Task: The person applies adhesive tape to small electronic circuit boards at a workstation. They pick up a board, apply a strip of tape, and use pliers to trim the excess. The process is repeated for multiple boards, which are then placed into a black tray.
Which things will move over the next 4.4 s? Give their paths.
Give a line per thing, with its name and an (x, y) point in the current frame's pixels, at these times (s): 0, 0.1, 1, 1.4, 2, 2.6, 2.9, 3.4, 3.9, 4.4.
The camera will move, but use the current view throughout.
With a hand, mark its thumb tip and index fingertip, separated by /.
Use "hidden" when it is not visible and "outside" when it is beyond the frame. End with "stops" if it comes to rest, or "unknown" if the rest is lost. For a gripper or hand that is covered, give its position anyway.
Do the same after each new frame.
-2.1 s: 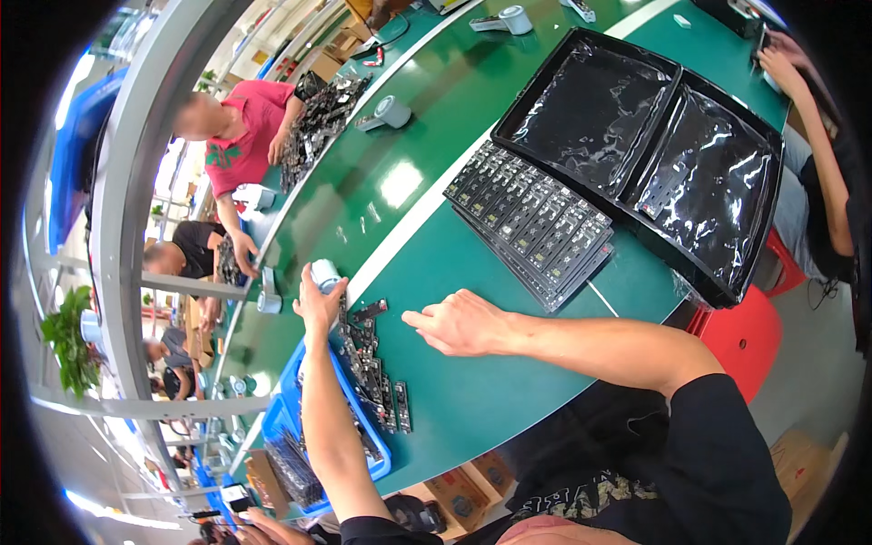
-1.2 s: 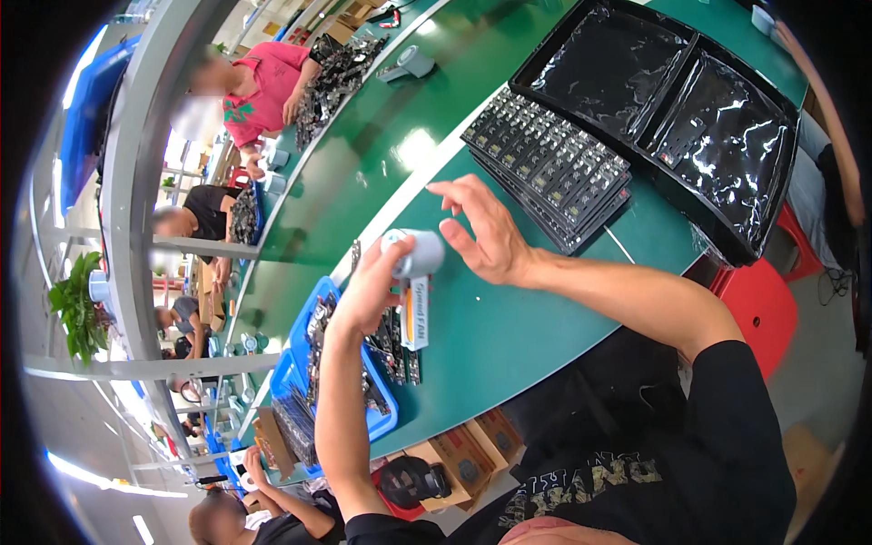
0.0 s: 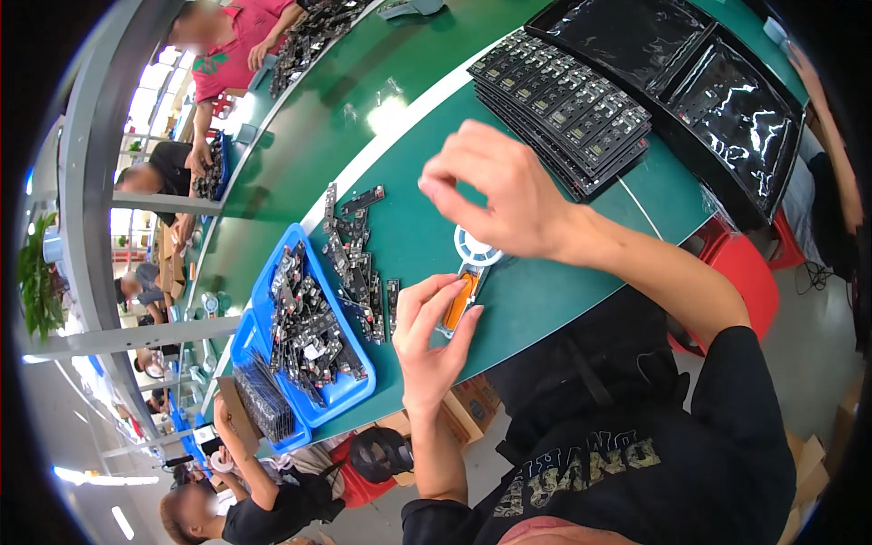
left hand: (466, 303)/(459, 281) (469, 300)/(462, 285) (449, 302)/(434, 286) (464, 306)/(454, 295) (458, 304)/(437, 287) (452, 304)/(435, 289) (457, 305)/(445, 296) (451, 303)/(439, 291) (404, 296)/(391, 290) (403, 296)/(391, 285)
right hand: (435, 182)/(442, 183) (473, 233)/(475, 226) (490, 284)/(480, 275) (492, 270)/(488, 247) (478, 307)/(469, 290) (478, 301)/(466, 286) (472, 300)/(464, 288) (469, 299)/(466, 290) (471, 300)/(466, 287) (490, 303)/(476, 291)

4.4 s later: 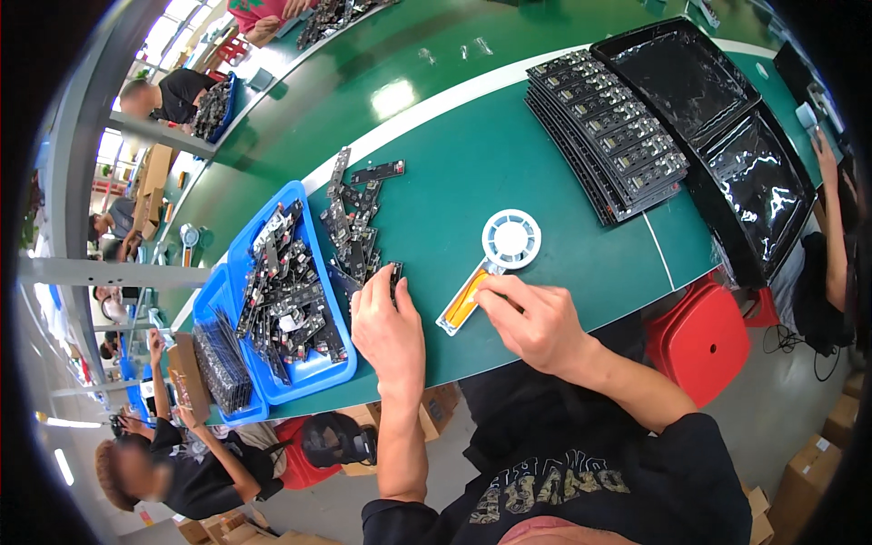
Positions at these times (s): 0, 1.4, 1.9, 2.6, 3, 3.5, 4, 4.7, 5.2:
narrow black circuit board: (395, 281) (435, 308) (443, 308) (445, 309) (448, 312) (451, 315) (455, 313) (454, 308) (445, 297)
left hand: (398, 282)/(389, 268) (445, 300)/(438, 274) (453, 301)/(447, 276) (455, 301)/(453, 276) (457, 300)/(456, 278) (466, 303)/(463, 279) (464, 305)/(464, 285) (464, 299)/(460, 280) (457, 294)/(448, 267)
right hand: (493, 306)/(484, 291) (479, 296)/(475, 281) (481, 296)/(475, 283) (480, 300)/(478, 287) (481, 300)/(479, 288) (488, 303)/(480, 289) (492, 303)/(485, 291) (486, 304)/(480, 286) (488, 296)/(483, 277)

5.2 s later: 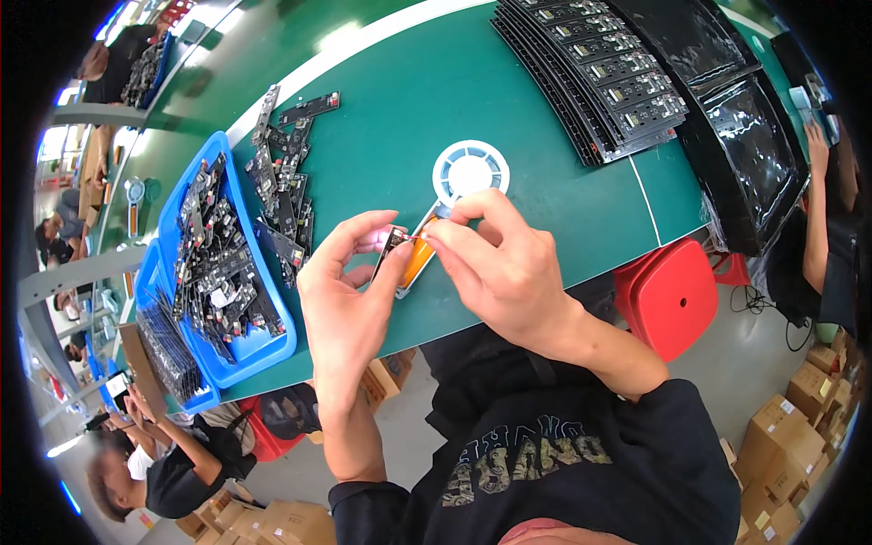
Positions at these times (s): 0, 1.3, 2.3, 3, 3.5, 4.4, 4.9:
left hand: (405, 248)/(393, 215) (406, 249)/(396, 224) (416, 239)/(388, 192) (415, 241)/(394, 199) (421, 245)/(411, 221) (426, 250)/(404, 248) (423, 259)/(415, 261)

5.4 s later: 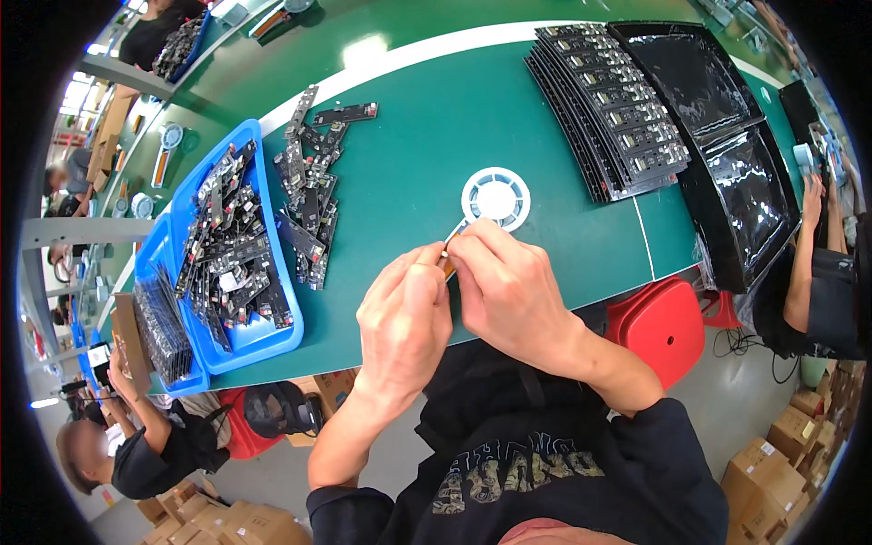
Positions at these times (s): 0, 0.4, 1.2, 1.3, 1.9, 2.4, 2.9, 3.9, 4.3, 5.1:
narrow black circuit board: hidden (419, 276) (400, 262) (401, 265) (424, 256) (427, 253) (428, 257) (431, 252) (432, 252) (436, 265)
left hand: (437, 274)/(435, 275) (431, 254)/(403, 263) (405, 276)/(379, 245) (403, 275)/(376, 242) (434, 257)/(400, 233) (430, 259)/(400, 236) (436, 260)/(409, 241) (432, 259)/(403, 247) (433, 259)/(405, 245) (445, 263)/(422, 257)
right hand: (462, 270)/(458, 258) (472, 258)/(470, 239) (471, 270)/(471, 250) (463, 271)/(468, 253) (471, 266)/(471, 244) (471, 309)/(460, 240) (469, 295)/(463, 237) (470, 297)/(459, 263) (474, 302)/(462, 247) (491, 281)/(499, 261)

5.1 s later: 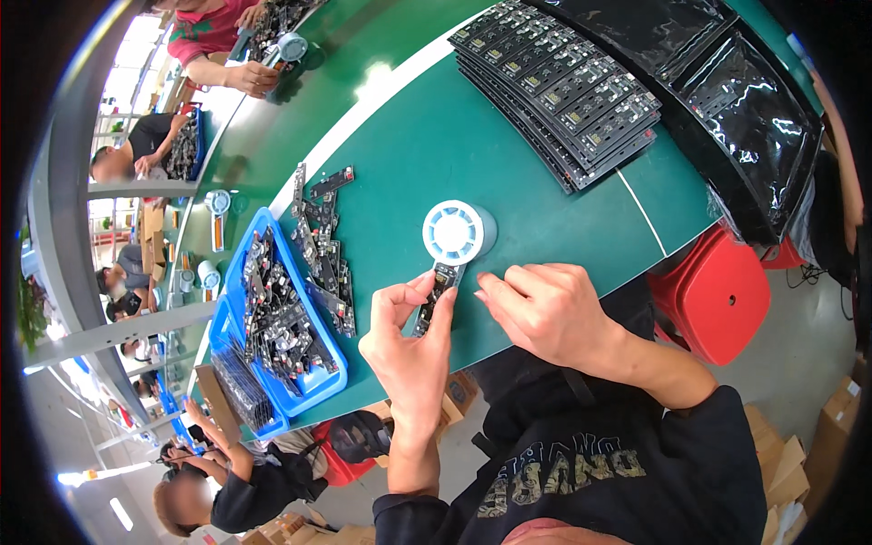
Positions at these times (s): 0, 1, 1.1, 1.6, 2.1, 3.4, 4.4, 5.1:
light blue handheld fan housing with orange battery: (448, 266) (448, 266) (448, 266) (453, 263) (445, 261) (418, 274) (420, 250) (295, 46)
narrow black circuit board: (435, 298) (436, 297) (438, 296) (444, 291) (422, 301) (387, 310) (400, 270) (277, 60)
left hand: (446, 294)/(418, 296) (449, 289)/(421, 304) (450, 288)/(422, 304) (453, 321)/(429, 303) (460, 319)/(442, 300) (460, 333)/(448, 309) (382, 313)/(373, 293) (259, 71)/(252, 67)
right hand: (488, 301)/(490, 281) (492, 302)/(465, 269) (493, 300)/(465, 267) (503, 293)/(467, 264) (481, 288)/(456, 273) (494, 272)/(464, 265) (495, 277)/(465, 263) (523, 283)/(524, 270)

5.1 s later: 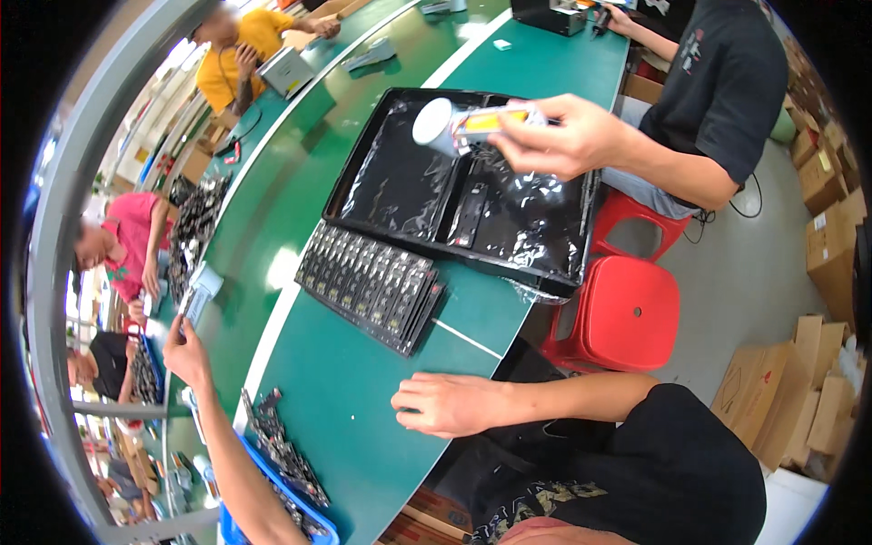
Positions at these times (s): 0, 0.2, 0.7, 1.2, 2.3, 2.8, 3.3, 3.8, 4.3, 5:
light blue handheld fan housing with orange battery: (202, 293) (203, 283) (223, 289) (225, 285) (233, 267) stops
narrow black circuit board: (193, 307) (198, 296) (224, 306) (226, 302) (233, 287) stops
light blue handheld fan housing with battery and wired board: (467, 125) (467, 125) (467, 125) (467, 125) (441, 222) (442, 214) (437, 196) (389, 256) (347, 407) (321, 424)
left hand: (184, 320)/(178, 316) (195, 302)/(190, 299) (224, 320)/(217, 312) (235, 322)/(219, 307) (430, 264)/(410, 204) (428, 228)/(409, 180) (427, 188)/(386, 154) (361, 249)/(320, 223) (328, 399)/(283, 366) (295, 429)/(304, 386)
right hand: (421, 427)/(414, 419) (421, 428)/(422, 420) (416, 427)/(420, 421) (415, 428)/(421, 421) (409, 427)/(417, 420) (410, 426)/(417, 419) (406, 426)/(410, 420) (453, 389)/(459, 386) (407, 431)/(402, 392) (375, 452)/(363, 417)

